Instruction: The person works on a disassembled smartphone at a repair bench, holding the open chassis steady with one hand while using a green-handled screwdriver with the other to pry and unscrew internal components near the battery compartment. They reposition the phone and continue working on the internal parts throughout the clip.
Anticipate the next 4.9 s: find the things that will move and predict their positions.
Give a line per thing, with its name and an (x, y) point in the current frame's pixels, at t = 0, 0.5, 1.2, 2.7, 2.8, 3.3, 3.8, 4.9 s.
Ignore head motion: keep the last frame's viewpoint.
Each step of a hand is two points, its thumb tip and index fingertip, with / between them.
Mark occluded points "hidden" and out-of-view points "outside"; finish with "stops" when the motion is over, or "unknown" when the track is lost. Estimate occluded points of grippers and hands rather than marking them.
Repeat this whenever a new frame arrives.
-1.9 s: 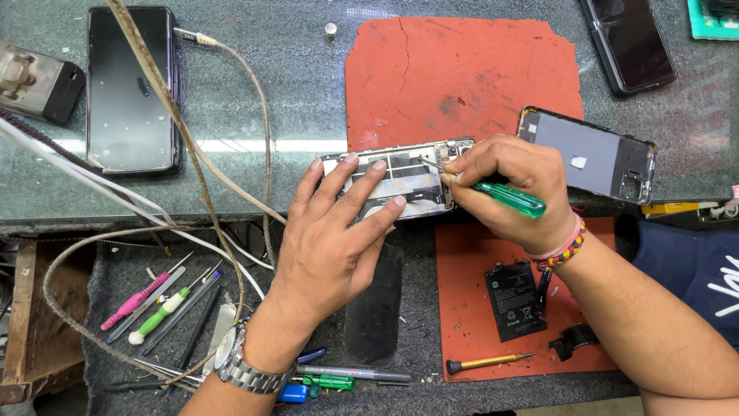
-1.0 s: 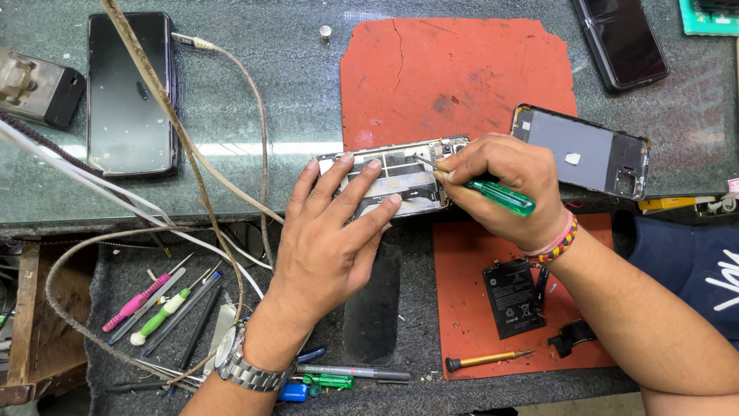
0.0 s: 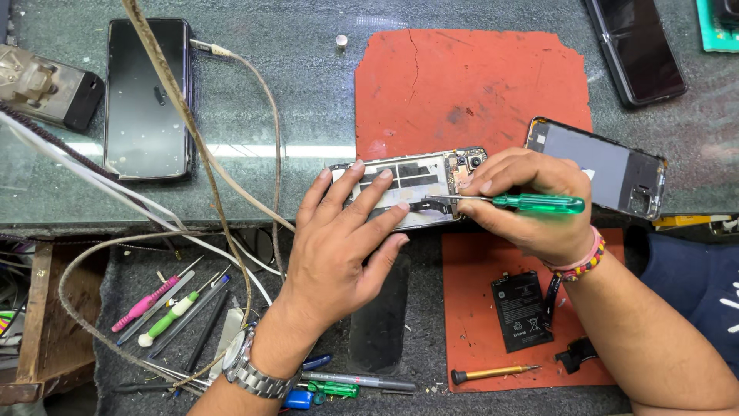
green-handled screwdriver: (512, 201) (499, 213) (502, 194) stops
left hand: (398, 238)/(404, 206) (411, 224)/(408, 204) (400, 224)/(395, 214) stops
right hand: (468, 204)/(487, 194) (457, 238)/(468, 213) (457, 187)/(478, 183) stops

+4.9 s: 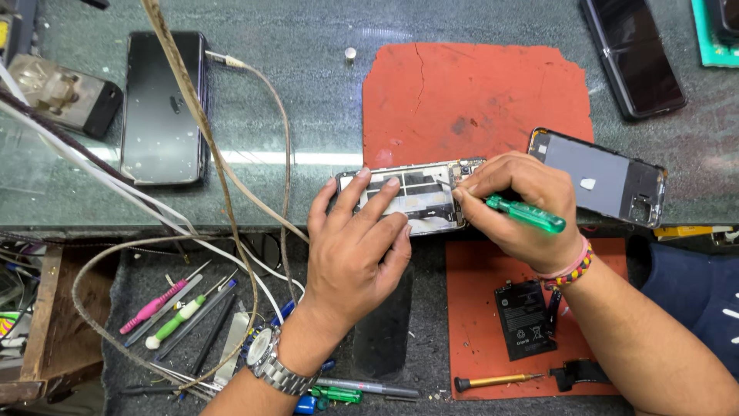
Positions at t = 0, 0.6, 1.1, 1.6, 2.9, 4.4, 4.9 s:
right hand: (458, 193)/(477, 194) (459, 190)/(479, 193) (460, 191)/(481, 195) (461, 188)/(478, 191) (470, 206)/(490, 203) (472, 199)/(495, 198) (467, 194)/(488, 195)

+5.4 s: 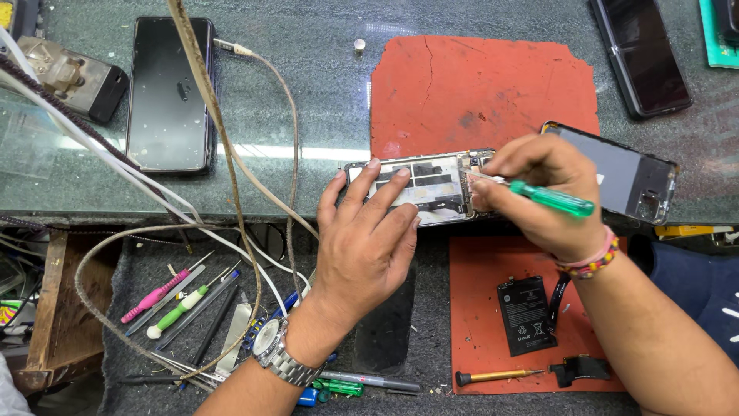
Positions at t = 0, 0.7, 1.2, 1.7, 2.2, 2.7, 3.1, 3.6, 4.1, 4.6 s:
green-handled screwdriver: (527, 190) (515, 195) (506, 193) (514, 195) (504, 191) (514, 192) (509, 191) (506, 193) (506, 189) (507, 197)
right hand: (487, 186)/(510, 175) (476, 191)/(500, 192) (474, 190)/(490, 188) (478, 191)/(499, 192) (472, 190)/(487, 187) (477, 187)/(496, 187) (472, 186)/(491, 188) stops

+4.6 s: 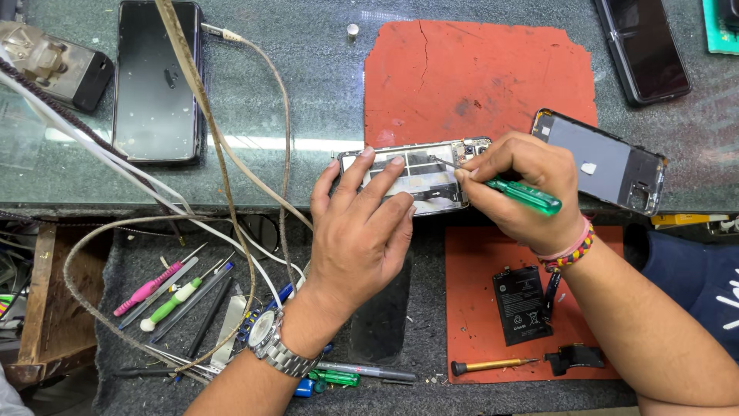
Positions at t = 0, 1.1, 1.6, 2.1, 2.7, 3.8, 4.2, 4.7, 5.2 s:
open smartphone chassis: (416, 178) (417, 178) (417, 177) (416, 175) (416, 180) (432, 190) (433, 205) (432, 206) (427, 197)
green-handled screwdriver: (503, 186) (520, 185) (506, 204) (542, 179) (518, 166) (531, 170) (549, 192) (548, 209) (534, 199)
left hand: (409, 215)/(408, 202) (409, 213)/(407, 200) (419, 212)/(420, 187) (399, 210)/(402, 193) (350, 189)/(326, 179) (400, 241)/(372, 172) (385, 244)/(373, 185) (397, 246)/(372, 184) (395, 228)/(370, 171)
right hand: (462, 176)/(483, 178) (472, 182)/(500, 174) (461, 216)/(482, 205) (492, 176)/(520, 165) (497, 170)/(518, 158) (507, 176)/(527, 163) (513, 196)/(535, 191) (507, 213)/(532, 215) (493, 198)/(518, 198)

